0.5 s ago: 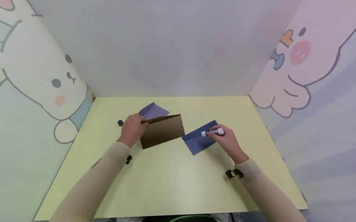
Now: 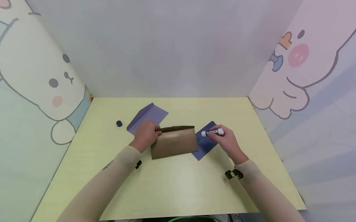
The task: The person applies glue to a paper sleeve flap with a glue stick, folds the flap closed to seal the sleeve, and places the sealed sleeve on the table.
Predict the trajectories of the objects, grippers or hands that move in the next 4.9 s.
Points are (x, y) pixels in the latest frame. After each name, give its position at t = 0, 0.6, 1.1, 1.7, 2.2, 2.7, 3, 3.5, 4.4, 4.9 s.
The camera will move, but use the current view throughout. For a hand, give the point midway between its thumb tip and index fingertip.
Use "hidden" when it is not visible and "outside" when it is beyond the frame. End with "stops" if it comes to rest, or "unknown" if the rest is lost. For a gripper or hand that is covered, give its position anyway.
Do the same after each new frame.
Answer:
glue stick: (213, 132) (208, 131) (174, 131) (170, 134) (179, 132) (179, 132) (178, 131) (168, 134) (179, 132) (180, 131)
left hand: (160, 134) (161, 141) (163, 153) stops
right hand: (210, 133) (204, 132) (170, 137) (170, 139) (179, 138) (179, 138) (178, 137) (168, 140) (180, 138) (180, 137)

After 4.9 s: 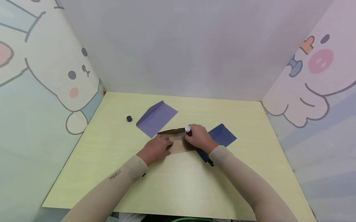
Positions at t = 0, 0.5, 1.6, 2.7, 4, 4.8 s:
right hand: (188, 137) (187, 135) (181, 139) (186, 136) stops

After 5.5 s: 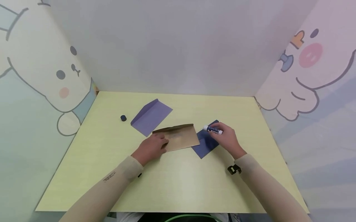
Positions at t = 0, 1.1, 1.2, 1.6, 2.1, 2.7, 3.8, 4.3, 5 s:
left hand: (166, 149) (169, 139) (171, 136) (176, 136) (166, 134) (165, 134) (174, 136) (169, 136) (167, 135)

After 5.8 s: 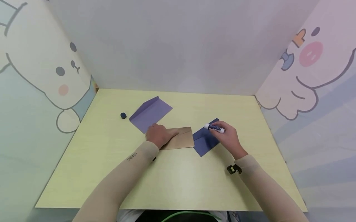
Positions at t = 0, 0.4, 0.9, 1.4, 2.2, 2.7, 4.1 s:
brown paper envelope: (172, 138) (172, 139) (171, 138) (171, 138) (173, 138) (172, 138) (198, 120)
glue stick: (214, 128) (215, 128) (214, 128) (214, 127) (215, 127) (217, 124) (232, 120)
left hand: (170, 135) (164, 135) (161, 134) (161, 134) (169, 136) (159, 131) (188, 115)
right hand: (212, 128) (212, 128) (212, 128) (212, 127) (212, 127) (215, 123) (230, 120)

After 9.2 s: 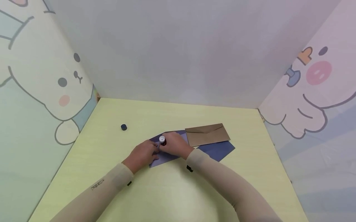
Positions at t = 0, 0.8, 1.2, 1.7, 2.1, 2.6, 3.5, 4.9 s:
glue stick: (162, 141) (175, 138) (176, 137) (177, 135) (163, 140) (164, 142) (177, 138) (165, 142)
right hand: (162, 147) (174, 144) (176, 143) (175, 142) (164, 147) (164, 149) (178, 145) (166, 149)

